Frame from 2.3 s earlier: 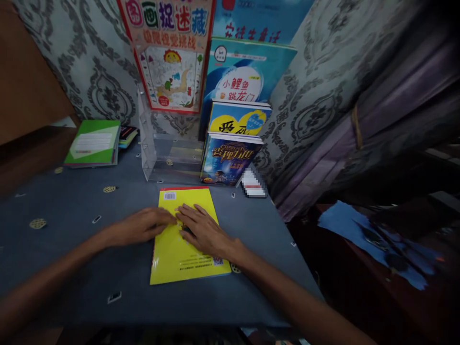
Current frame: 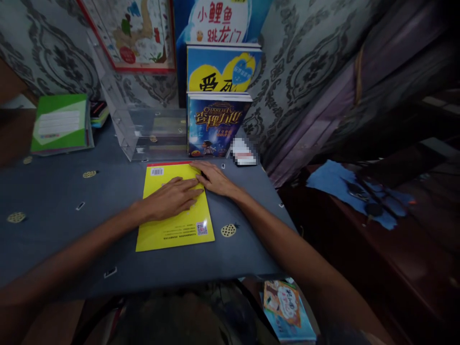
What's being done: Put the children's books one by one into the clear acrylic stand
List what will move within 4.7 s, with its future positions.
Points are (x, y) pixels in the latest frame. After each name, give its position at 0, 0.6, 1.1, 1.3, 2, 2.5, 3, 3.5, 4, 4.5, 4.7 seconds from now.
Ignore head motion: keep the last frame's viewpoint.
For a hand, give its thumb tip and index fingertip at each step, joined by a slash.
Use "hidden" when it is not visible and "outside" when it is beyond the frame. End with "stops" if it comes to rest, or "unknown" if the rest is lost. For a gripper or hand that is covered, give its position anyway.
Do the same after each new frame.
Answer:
yellow workbook: (175, 203) (175, 202) (175, 202) (174, 203) (177, 203) (177, 204) (176, 204) (174, 202) (164, 203) (154, 202) (148, 206)
left hand: (197, 201)/(203, 194) (199, 220)/(211, 216) (197, 236)/(210, 232) (196, 237)/(212, 234) (146, 173)/(153, 171) (148, 176)/(153, 174) (148, 177)/(153, 174) (148, 176)/(153, 174) (161, 177)/(164, 169) (169, 181)/(169, 182) (189, 197)/(184, 190)
right hand: (197, 176)/(187, 164) (195, 176)/(187, 166) (195, 176)/(187, 168) (193, 180)/(188, 168) (175, 185)/(171, 181) (150, 199)/(143, 193) (145, 219)/(139, 213) (143, 258)/(134, 246) (108, 243)/(107, 229) (69, 291)/(78, 276) (127, 273)/(130, 281)

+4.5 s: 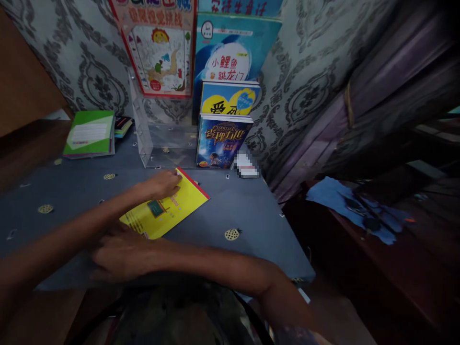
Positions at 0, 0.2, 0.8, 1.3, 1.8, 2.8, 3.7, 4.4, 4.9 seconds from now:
left hand: (179, 186)/(178, 187) (196, 201)/(192, 195) (199, 205)/(193, 206) (198, 201)/(192, 205) (199, 204)/(192, 206) (157, 217)/(160, 206) (177, 242)/(179, 238) (176, 240)/(177, 240) (172, 242)/(176, 240)
right hand: (90, 273)/(97, 261) (145, 257)/(145, 266) (216, 187)/(209, 185) (216, 188)/(209, 185) (213, 191)/(206, 188) (197, 193)/(190, 189) (197, 213)/(189, 209) (193, 230)/(185, 225) (189, 237)/(183, 237)

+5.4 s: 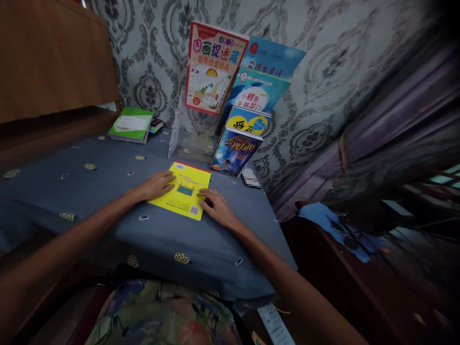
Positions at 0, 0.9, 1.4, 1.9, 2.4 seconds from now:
yellow workbook: (183, 188) (184, 190) (184, 189) (187, 185) (203, 154)
left hand: (173, 184)/(176, 179) (169, 182)/(176, 179) (167, 178)/(180, 185) (169, 177)/(180, 171) (181, 147)/(182, 148)
right hand: (200, 201)/(195, 196) (205, 196)/(200, 189) (206, 204)/(199, 194) (212, 206)/(202, 191) (217, 167)/(214, 169)

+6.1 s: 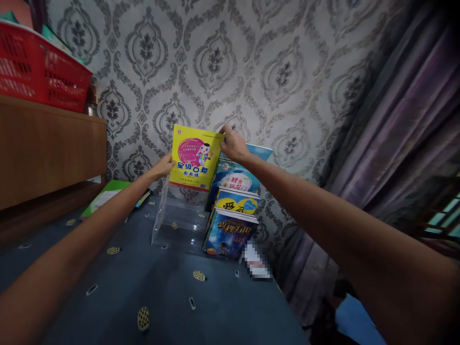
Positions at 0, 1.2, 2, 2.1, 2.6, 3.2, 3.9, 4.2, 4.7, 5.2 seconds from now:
green booklet with white panel: (109, 198) (114, 199) (116, 212) (116, 216) (118, 272) (120, 284) (142, 336) (179, 332) stops
left hand: (178, 164)/(180, 160) (121, 222)/(116, 204) (109, 231)/(103, 234) (111, 236)/(106, 238) (141, 280)/(134, 277) (112, 259)/(112, 248) (140, 293)/(144, 273) (173, 290)/(177, 272) (173, 284)/(177, 268) (171, 282)/(175, 267)
right hand: (223, 142)/(218, 135) (166, 302)/(154, 300) (163, 304)/(152, 306) (163, 303)/(152, 306) (165, 300)/(154, 299) (163, 299)/(152, 300) (162, 303)/(152, 301) (179, 290)/(171, 285) (189, 289)/(189, 270) (196, 288)/(195, 272)

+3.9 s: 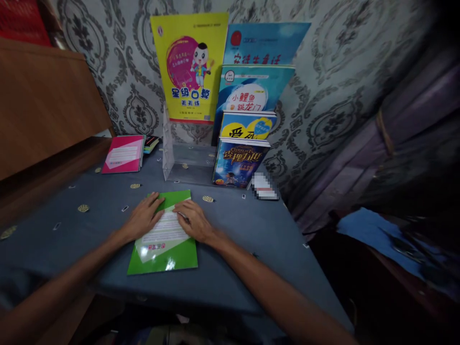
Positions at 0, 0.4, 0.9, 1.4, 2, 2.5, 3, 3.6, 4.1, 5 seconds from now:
green booklet with white panel: (165, 231) (191, 228) stops
left hand: (162, 211)/(163, 200) (188, 209)/(190, 198) (187, 205)/(190, 196) (185, 204)/(189, 195) (181, 201)/(187, 197) (179, 199)/(185, 196) (179, 200)/(185, 197) (178, 200)/(185, 197) (179, 200)/(185, 197) (180, 203)/(190, 198)
right hand: (178, 215)/(170, 214) (191, 207)/(184, 205) (200, 208)/(200, 196) (207, 207)/(206, 198) stops

